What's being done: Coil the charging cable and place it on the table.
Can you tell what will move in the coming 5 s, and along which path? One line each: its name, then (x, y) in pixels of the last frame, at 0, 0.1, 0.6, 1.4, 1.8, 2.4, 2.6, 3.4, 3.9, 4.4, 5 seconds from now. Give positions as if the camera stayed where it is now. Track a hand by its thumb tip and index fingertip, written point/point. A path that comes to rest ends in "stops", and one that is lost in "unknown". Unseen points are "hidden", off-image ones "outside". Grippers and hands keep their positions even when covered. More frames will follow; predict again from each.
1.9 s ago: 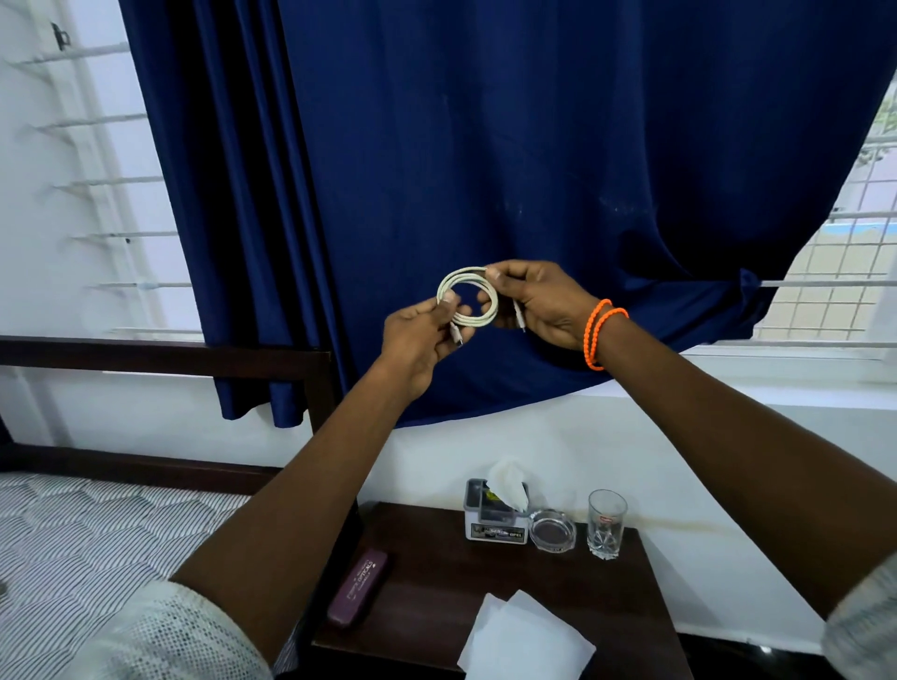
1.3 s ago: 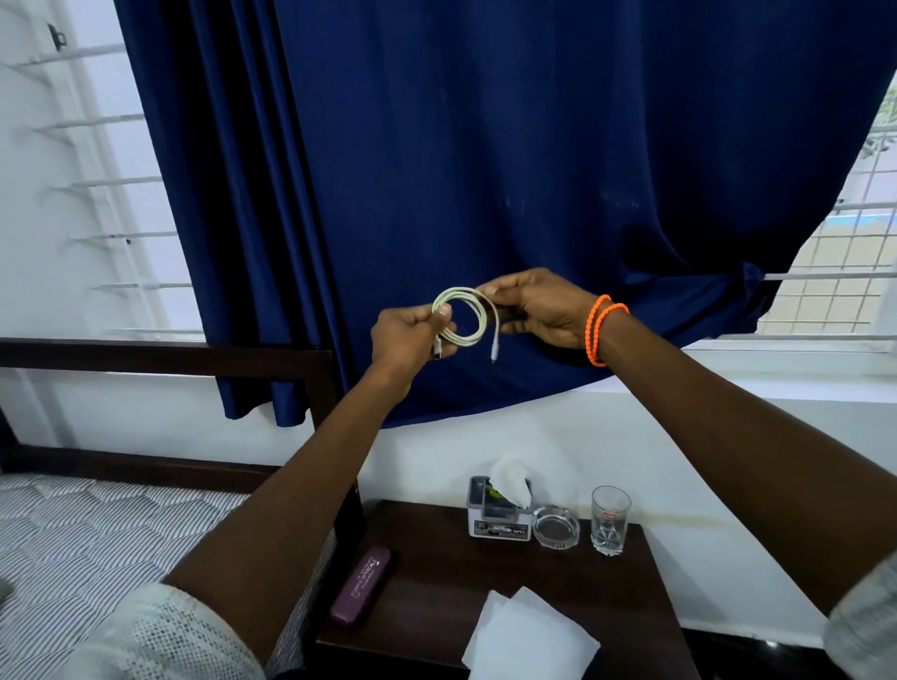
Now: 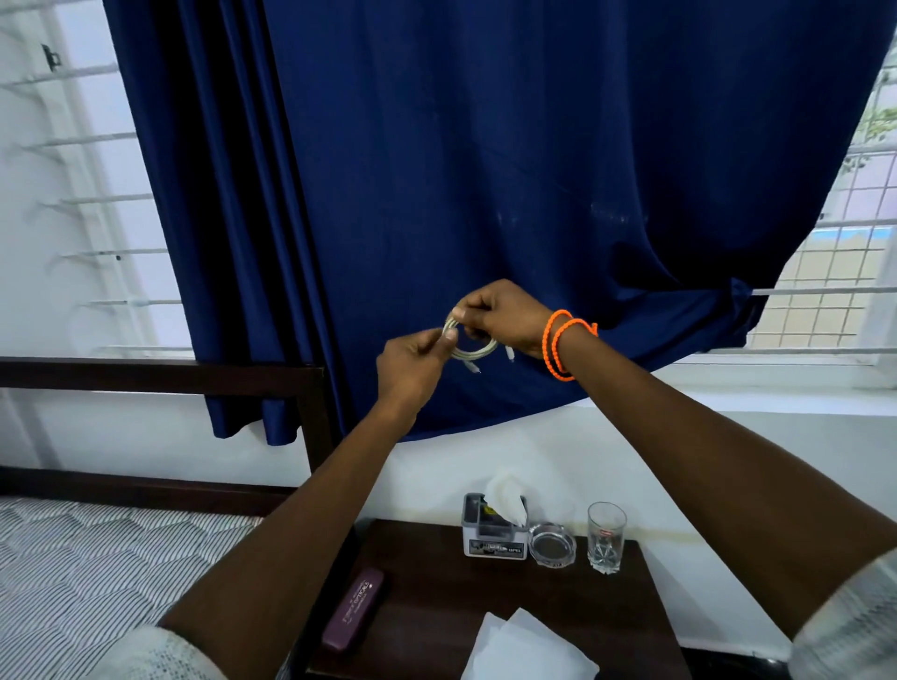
white charging cable: (471, 338) (469, 342) (466, 342) (478, 341) (465, 342) (456, 400) (453, 422) (428, 512) (419, 537) stops
left hand: (453, 331)/(458, 336) (452, 329)/(458, 325) (451, 323)/(458, 317) (459, 324)/(468, 333) (447, 321)/(453, 339) (449, 374)/(453, 386) (432, 405)/(443, 418) (410, 501)/(410, 508) (403, 538)/(407, 533) stops
right hand: (458, 311)/(459, 332) (453, 317)/(456, 336) (460, 311)/(456, 320) (485, 311)/(481, 311) (468, 314)/(468, 336) (467, 399)/(471, 390) (463, 425)/(467, 418) (443, 520)/(447, 511) (427, 547)/(427, 541) (429, 540)/(427, 537) (439, 539)/(437, 533)

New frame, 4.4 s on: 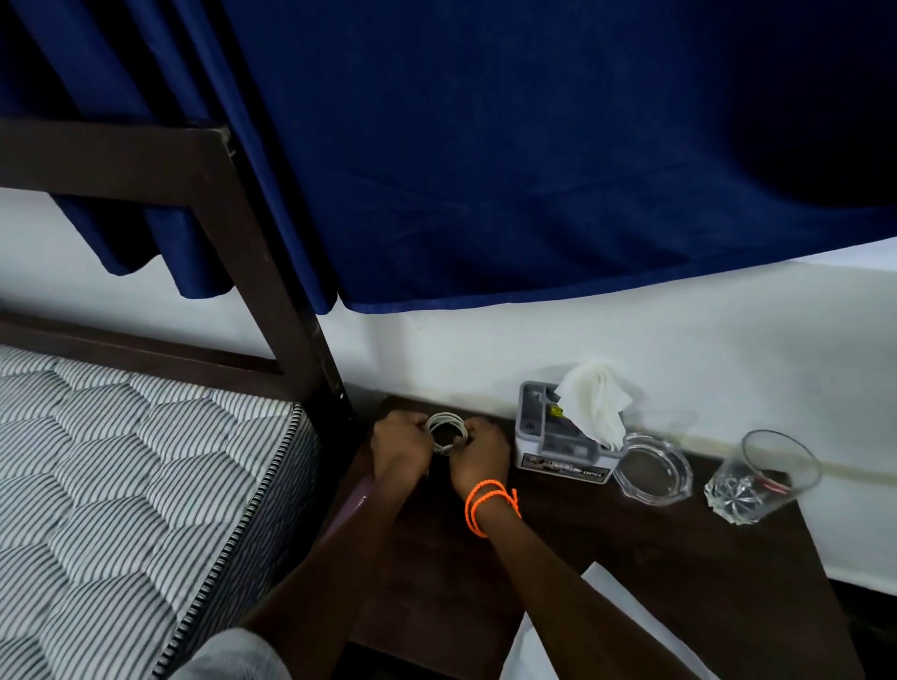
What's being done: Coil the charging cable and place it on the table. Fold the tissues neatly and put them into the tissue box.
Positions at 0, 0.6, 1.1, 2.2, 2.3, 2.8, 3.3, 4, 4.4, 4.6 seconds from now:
stack of white tissues: (589, 638) (589, 638) (589, 638) (587, 671) (585, 670) (575, 665) (571, 619) (584, 613) (594, 610) (592, 608)
left hand: (422, 428)/(429, 414) (426, 445)/(429, 433) (483, 564)/(496, 556) outside outside (529, 654)/(514, 643) (522, 573)/(503, 552) (539, 634)/(532, 604) (538, 607)/(525, 586) (546, 605)/(539, 594)
right hand: (463, 443)/(459, 435) (479, 456)/(476, 446) (596, 559)/(590, 550) outside/(594, 660) outside/(594, 658) (594, 671)/(598, 649) (631, 633)/(688, 620) (659, 617)/(662, 624) (698, 605)/(696, 598) (708, 601)/(704, 588)

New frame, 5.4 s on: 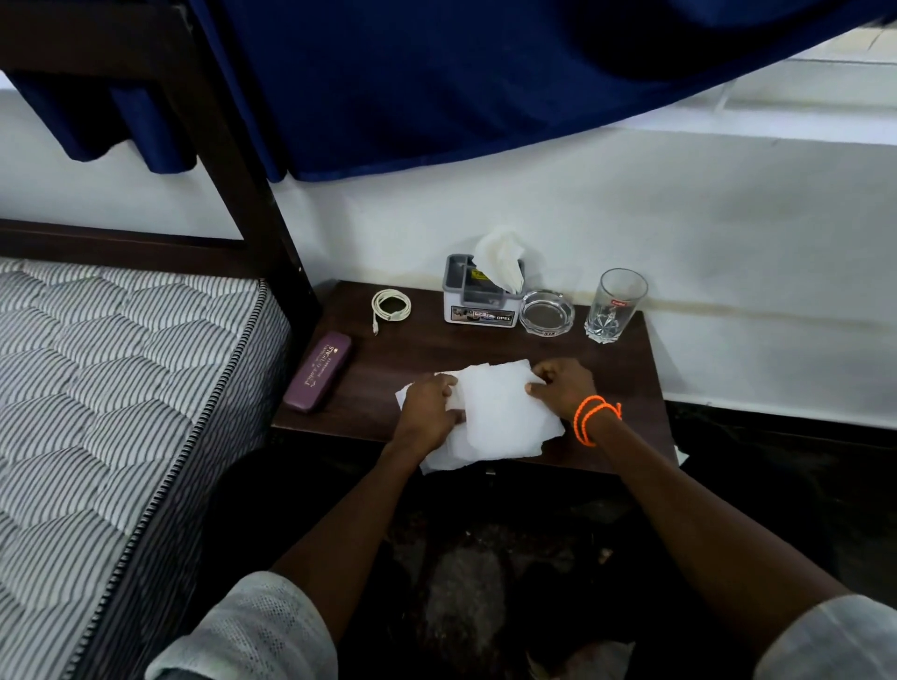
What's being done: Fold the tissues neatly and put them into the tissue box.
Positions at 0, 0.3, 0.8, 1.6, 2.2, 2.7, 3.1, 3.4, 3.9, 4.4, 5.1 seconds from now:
stack of white tissues: (493, 412) (492, 410) (499, 401) (494, 408) (497, 403) (504, 375) (502, 386) (499, 389) (481, 402) (486, 401) (490, 402)
left hand: (464, 420)/(453, 387) (462, 419)/(454, 385) (454, 395)/(450, 376) (465, 408)/(464, 399) (466, 408)/(459, 390) (463, 353)/(470, 372) (468, 391)/(465, 379) (427, 380)/(426, 372) (435, 401)/(436, 387) (455, 385)/(449, 376) (478, 389)/(453, 362)
right hand: (530, 389)/(531, 384) (520, 389)/(531, 378) (531, 377)/(534, 368) (524, 383)/(534, 380) (517, 388)/(525, 379) (520, 375)/(523, 362) (517, 372)/(520, 368) (527, 385)/(535, 376) (511, 402)/(517, 397) stops

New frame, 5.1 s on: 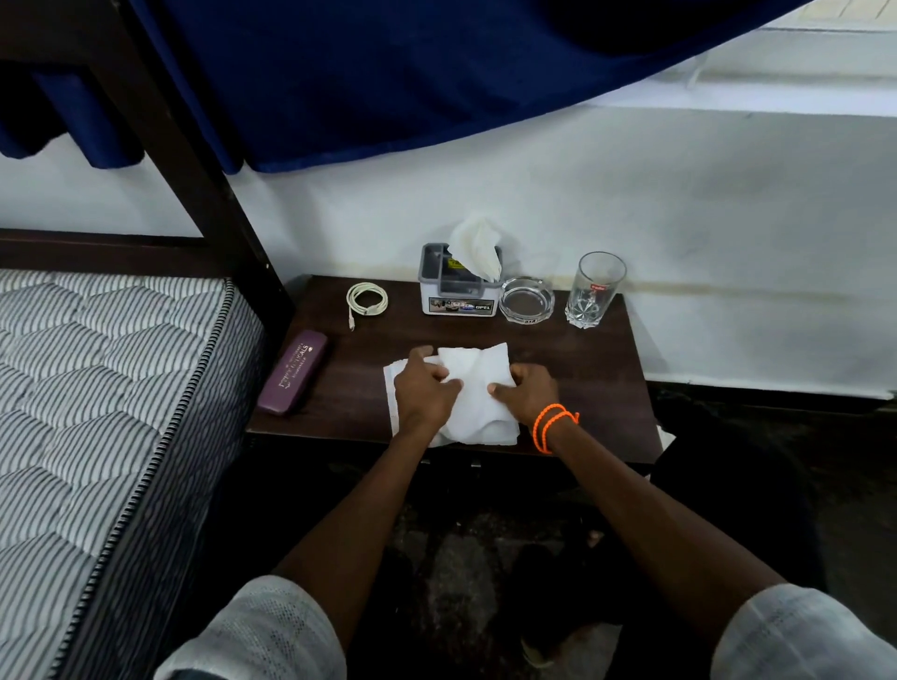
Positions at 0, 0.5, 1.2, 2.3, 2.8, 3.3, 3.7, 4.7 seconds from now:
stack of white tissues: (472, 394) (469, 392) (463, 359) (457, 369) (442, 394) (442, 395) (451, 393) (455, 387)
left hand: (459, 382)/(432, 356) (449, 382)/(443, 385) (435, 354)/(436, 343) (375, 388)/(383, 377) (392, 411)/(390, 400) (411, 400)/(406, 396) (432, 372)/(416, 376) (412, 372)/(412, 370)
right hand: (491, 388)/(497, 384) (489, 386)/(495, 382) (483, 339)/(483, 332) (485, 365)/(487, 357) (471, 388)/(475, 381) (468, 385)/(474, 388) (467, 385)/(475, 388) (473, 380)/(477, 376)

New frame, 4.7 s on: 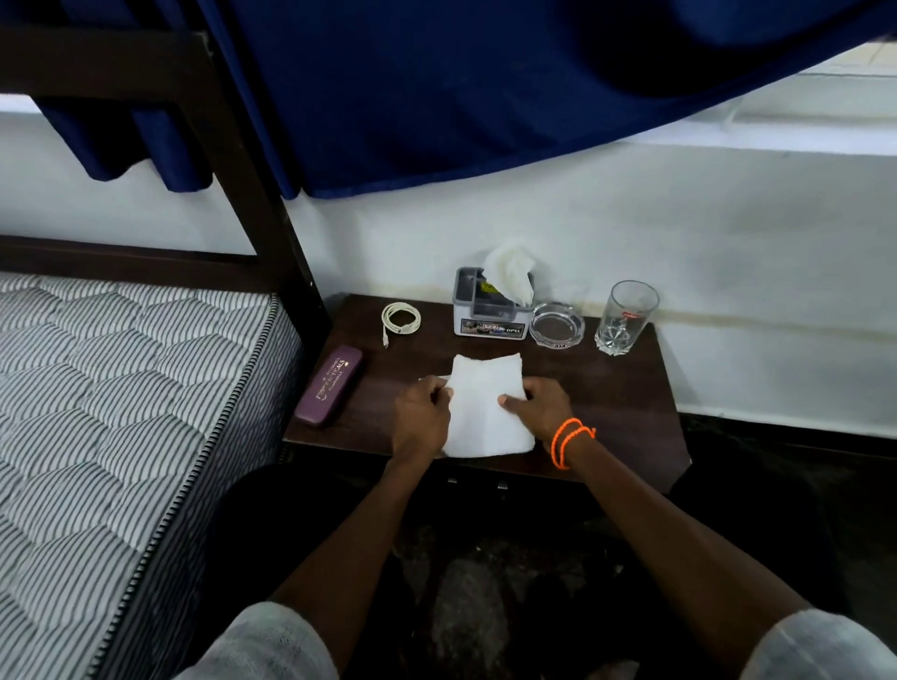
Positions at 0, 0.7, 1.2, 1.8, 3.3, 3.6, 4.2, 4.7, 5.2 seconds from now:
stack of white tissues: (485, 407) (485, 379) (482, 382) (478, 381) (472, 410) (474, 406) (478, 381) (477, 367) (479, 378)
left hand: (445, 390)/(444, 388) (455, 364)/(455, 364) (465, 373)/(460, 361) (448, 378)/(443, 366) (438, 406)/(420, 398) (443, 392)/(418, 394) (451, 390)/(448, 383) (446, 368)/(443, 357) (438, 365)/(436, 365)
right hand: (503, 401)/(507, 397) (503, 376)/(506, 354) (501, 381)/(502, 363) (500, 370)/(500, 358) (498, 398)/(515, 385) (498, 407)/(513, 385) (500, 382)/(526, 368) (501, 365)/(500, 353) (498, 383)/(499, 369)

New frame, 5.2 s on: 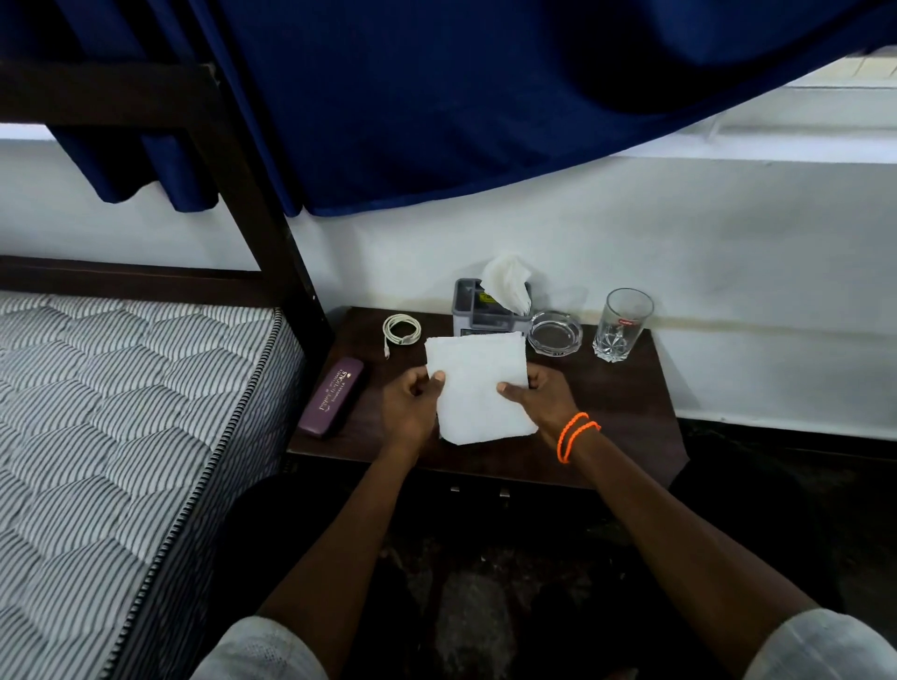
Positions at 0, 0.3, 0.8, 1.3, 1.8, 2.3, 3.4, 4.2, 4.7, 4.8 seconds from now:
stack of white tissues: (479, 387) (483, 425) (482, 417) (484, 437) (490, 433) (482, 363) (488, 379) (487, 357) (468, 252) (468, 252)
left hand: (439, 375)/(436, 375) (461, 409)/(457, 410) (420, 390)/(448, 412) (431, 371)/(458, 404) (456, 425)/(451, 423) (446, 368)/(445, 366) (464, 392)/(448, 390) (463, 376)/(459, 392) (455, 267)/(451, 277) (457, 265)/(453, 273)
right hand: (498, 391)/(498, 377) (502, 427)/(496, 412) (500, 414)/(488, 384) (506, 427)/(490, 405) (513, 428)/(512, 419) (508, 372)/(511, 360) (510, 392)/(518, 364) (522, 368)/(525, 363) (485, 270)/(484, 261) (485, 268)/(485, 260)

